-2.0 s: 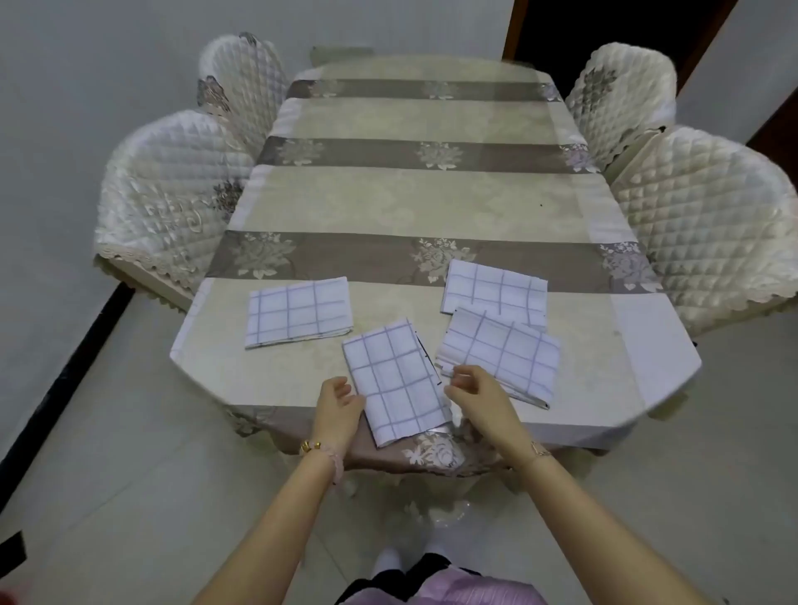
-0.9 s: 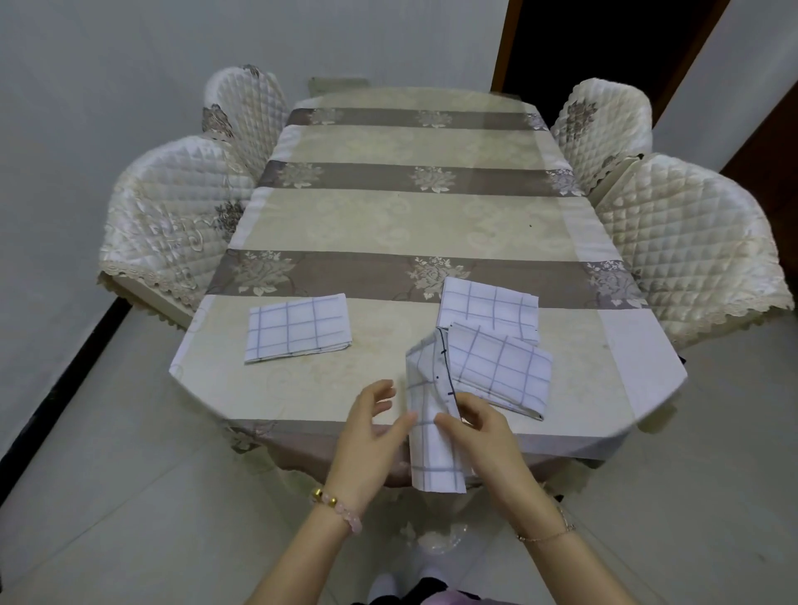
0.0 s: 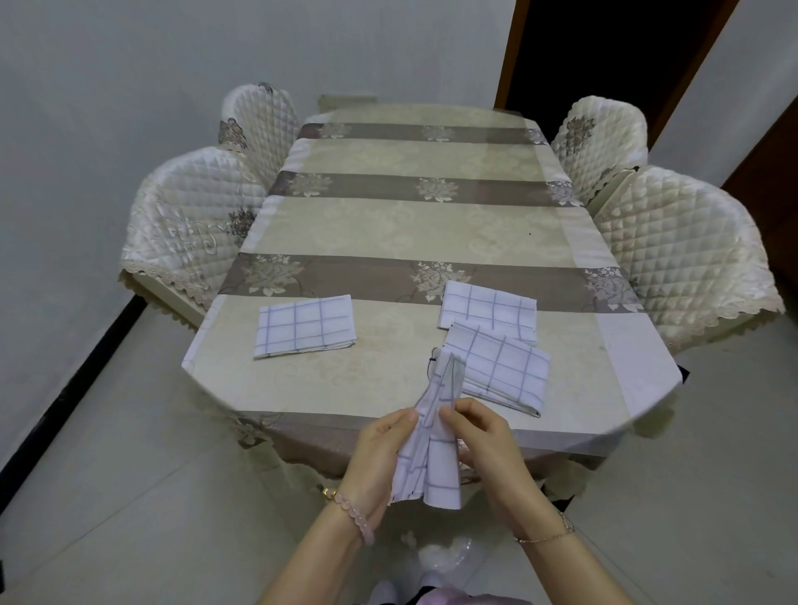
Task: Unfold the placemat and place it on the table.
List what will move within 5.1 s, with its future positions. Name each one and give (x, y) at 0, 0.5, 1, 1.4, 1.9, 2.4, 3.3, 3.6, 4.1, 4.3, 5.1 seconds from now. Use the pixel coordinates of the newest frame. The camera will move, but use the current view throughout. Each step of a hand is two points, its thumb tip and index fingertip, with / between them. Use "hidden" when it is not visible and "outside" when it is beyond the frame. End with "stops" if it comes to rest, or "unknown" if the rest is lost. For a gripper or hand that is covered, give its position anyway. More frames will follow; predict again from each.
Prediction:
white checked placemat: (433, 434) (410, 406) (431, 406) (423, 407) (405, 407) (407, 401) (407, 403) (401, 395) (402, 377) (397, 386) (514, 462)
left hand: (416, 413)/(438, 414) (333, 380)/(328, 373) (403, 398)/(410, 383) (333, 310)/(323, 327) (322, 332)/(309, 326) (358, 484)/(349, 488) (395, 458)/(402, 456) (392, 424)/(386, 437) (301, 388)/(297, 396) (251, 379)/(248, 384) (379, 345)/(385, 356)
right hand: (440, 408)/(431, 416) (483, 375)/(468, 377) (460, 366)/(452, 366) (497, 340)/(496, 341) (486, 335)/(485, 325) (404, 475)/(403, 456) (394, 454)/(393, 448) (395, 421)/(391, 432) (491, 345)/(484, 351) (536, 330)/(530, 334) (753, 453)/(739, 443)

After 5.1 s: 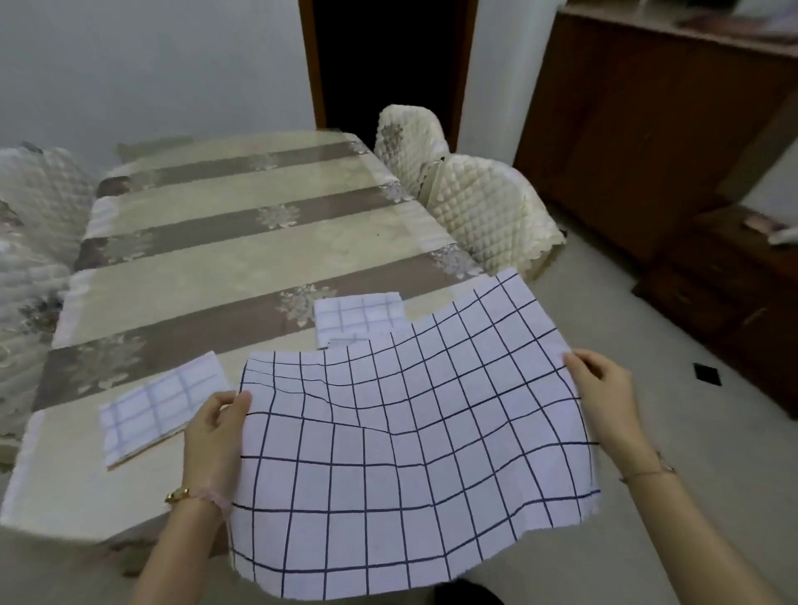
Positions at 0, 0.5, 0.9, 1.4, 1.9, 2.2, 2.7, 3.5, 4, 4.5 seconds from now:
white checked placemat: (411, 443) (612, 408) (712, 322) (659, 183) (524, 125) (456, 129) (420, 194) (390, 237) stops
left hand: (248, 391)/(259, 399) (494, 332)/(497, 343) (624, 255)/(632, 261) (576, 129)/(590, 128) (451, 118)/(460, 117) (408, 147)/(416, 146) (427, 241)/(431, 238) (411, 291)/(417, 290) (425, 287)/(419, 296) (417, 275)/(400, 272)
right hand: (566, 352)/(556, 348) (756, 381)/(754, 382) outside (729, 139)/(720, 141) (537, 65)/(531, 69) (435, 70)/(435, 73) (363, 142)/(367, 141) (351, 195)/(352, 197) (360, 196)/(350, 196) (364, 196)/(351, 203)

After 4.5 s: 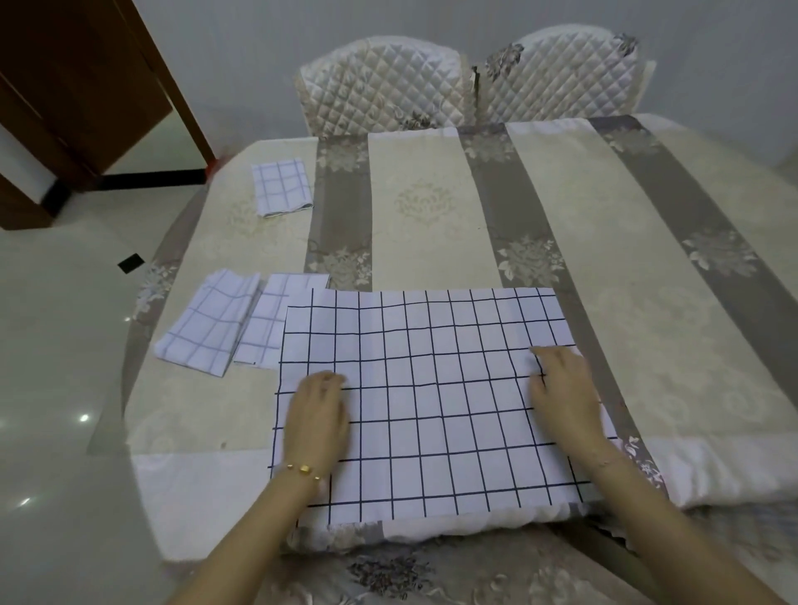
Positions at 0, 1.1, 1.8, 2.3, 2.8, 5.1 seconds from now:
white checked placemat: (436, 397) (436, 395) (438, 400) (434, 397) (436, 403) (252, 304)
left hand: (330, 417)/(339, 389) (364, 374)/(358, 352) (334, 323)/(327, 298) (351, 452)/(355, 413) (313, 495)/(319, 464) unknown
right hand: (545, 377)/(535, 357) (514, 311)/(520, 287) (514, 307)/(521, 281) (509, 427)/(512, 390) (574, 451)/(561, 444) unknown

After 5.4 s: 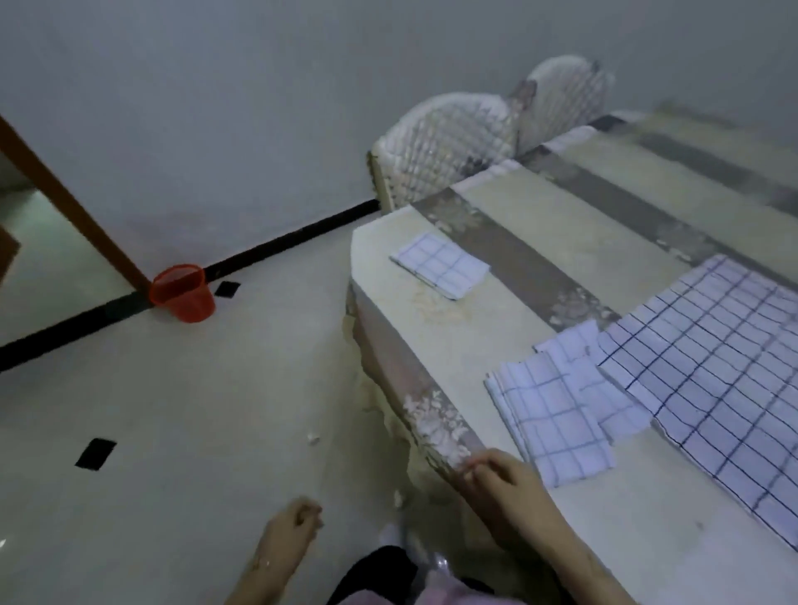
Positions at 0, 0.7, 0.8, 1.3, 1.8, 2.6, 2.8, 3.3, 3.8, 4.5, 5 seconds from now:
white checked placemat: (549, 418) (539, 428) (536, 430) (603, 406) (617, 398) (615, 358) (599, 369) (567, 363) (555, 372) (550, 359) (586, 338)

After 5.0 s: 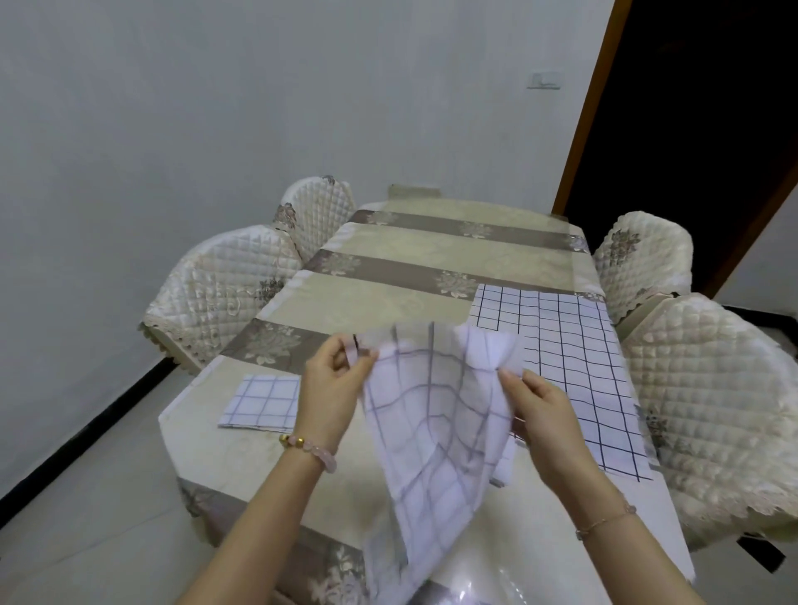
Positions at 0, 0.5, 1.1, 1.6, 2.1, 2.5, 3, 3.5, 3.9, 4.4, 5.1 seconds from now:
white checked placemat: (436, 430) (446, 474) (434, 488) (429, 504) (435, 495) (412, 487) (402, 497) (385, 514) (247, 598) outside outside
left hand: (375, 351)/(371, 355) (390, 445)/(401, 440) (411, 440)/(397, 454) (421, 444)/(406, 442) (330, 415)/(337, 420) (250, 429)/(262, 432) (248, 474)/(248, 465) (203, 497)/(211, 490) outside outside outside
right hand: (497, 372)/(485, 384) (501, 394)/(483, 396) (444, 452)/(446, 435) (406, 459)/(416, 448) (515, 414)/(508, 413) (568, 426)/(561, 422) (535, 410)/(527, 411) (512, 400)/(504, 403) (389, 434)/(384, 437) (55, 574)/(53, 572) (24, 366)/(22, 374)

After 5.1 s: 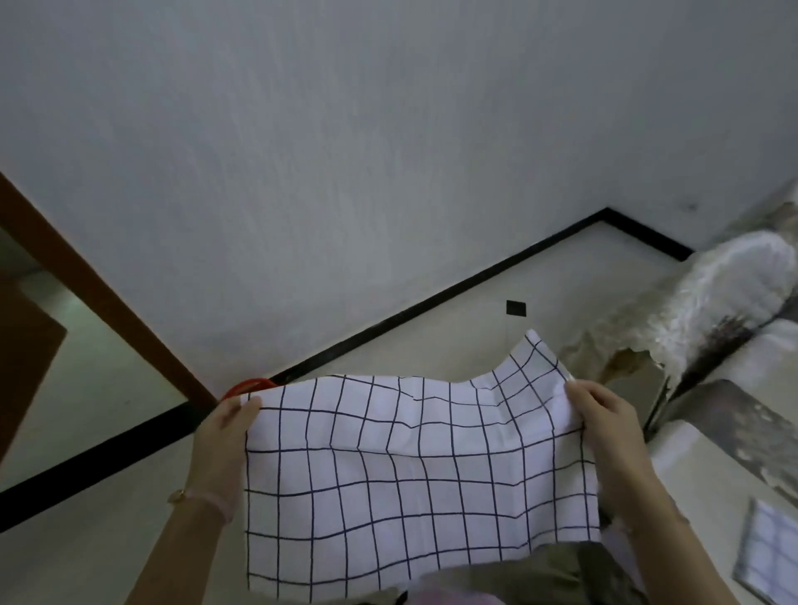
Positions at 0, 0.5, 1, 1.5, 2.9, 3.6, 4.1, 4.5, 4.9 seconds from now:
white checked placemat: (418, 474) (474, 280) (612, 213) outside outside outside outside outside outside
left hand: (258, 397)/(273, 399) (394, 216)/(398, 224) (580, 143)/(582, 153) outside outside outside outside outside outside
right hand: (564, 384)/(551, 387) (623, 238)/(612, 241) outside outside outside outside outside outside outside

